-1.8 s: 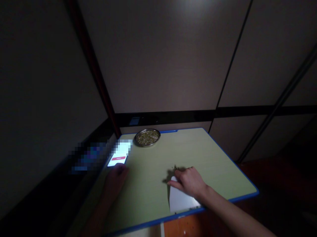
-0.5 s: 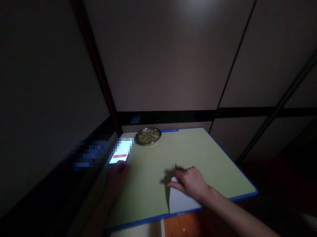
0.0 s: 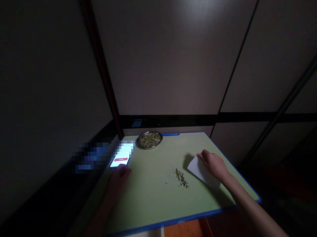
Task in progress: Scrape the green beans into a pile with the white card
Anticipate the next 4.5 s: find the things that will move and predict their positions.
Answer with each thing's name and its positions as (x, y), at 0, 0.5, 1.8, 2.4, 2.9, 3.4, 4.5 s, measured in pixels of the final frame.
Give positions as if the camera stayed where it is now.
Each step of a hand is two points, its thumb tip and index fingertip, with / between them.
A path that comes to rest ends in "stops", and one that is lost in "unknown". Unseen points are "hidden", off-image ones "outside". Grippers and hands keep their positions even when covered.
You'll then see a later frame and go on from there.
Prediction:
white card: (203, 172) (197, 167) (194, 164) (192, 164) (195, 161) (185, 168) hidden
right hand: (198, 154)/(202, 158) (197, 151)/(196, 153) (201, 157)/(201, 152) (198, 158)/(200, 152) (202, 157)/(204, 152) (189, 156)/(189, 152) unknown

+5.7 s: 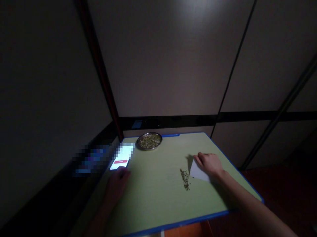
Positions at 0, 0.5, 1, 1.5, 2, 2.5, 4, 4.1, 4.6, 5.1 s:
white card: (200, 171) (200, 179) (200, 184) (200, 186) (197, 187) (191, 196) (209, 171) (208, 173) (193, 176) (186, 168)
loose green beans: (185, 179) (185, 179) (185, 179) (185, 180) (184, 179) hidden (185, 178) (185, 178) (184, 179) (176, 179)
right hand: (196, 157)/(201, 161) (193, 164)/(198, 168) (193, 167)/(198, 171) (193, 169)/(198, 174) (191, 169)/(196, 174) (182, 177)/(187, 180) (210, 154)/(210, 158) (209, 156)/(209, 160) (198, 161)/(197, 161) (183, 154)/(187, 153)

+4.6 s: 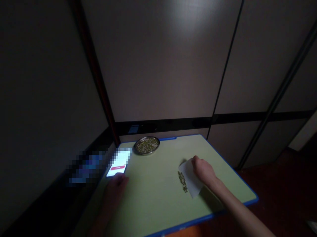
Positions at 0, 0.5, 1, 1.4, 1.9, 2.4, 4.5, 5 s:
white card: (191, 178) (184, 170) (190, 194) (184, 179) (182, 174) (185, 174) (150, 187) (148, 165)
loose green beans: (182, 182) (174, 183) (172, 180) (166, 175) (170, 178) (174, 179) stops
left hand: (128, 178)/(125, 181) (127, 178)/(125, 181) (127, 179)/(124, 182) (127, 178)/(124, 182) (127, 177)/(124, 182) (127, 178)/(124, 182) (135, 178)/(136, 174) (142, 167)/(142, 162)
right hand: (195, 163)/(195, 163) (181, 157)/(184, 156) (180, 179)/(187, 178) (176, 165)/(180, 166) (181, 157)/(183, 162) (184, 157)/(187, 162) (203, 180)/(201, 175) unknown

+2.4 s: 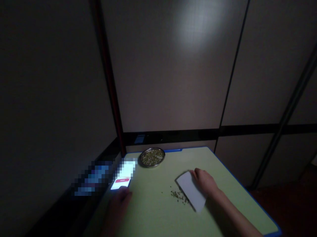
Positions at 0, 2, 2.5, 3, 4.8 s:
white card: (192, 191) (155, 205) (153, 180) (165, 175) hidden
left hand: (131, 192)/(128, 196) (140, 193)/(141, 188) (147, 182)/(147, 175) (160, 171)/(161, 165) unknown
right hand: (191, 171)/(194, 178) (212, 201)/(209, 195) unknown

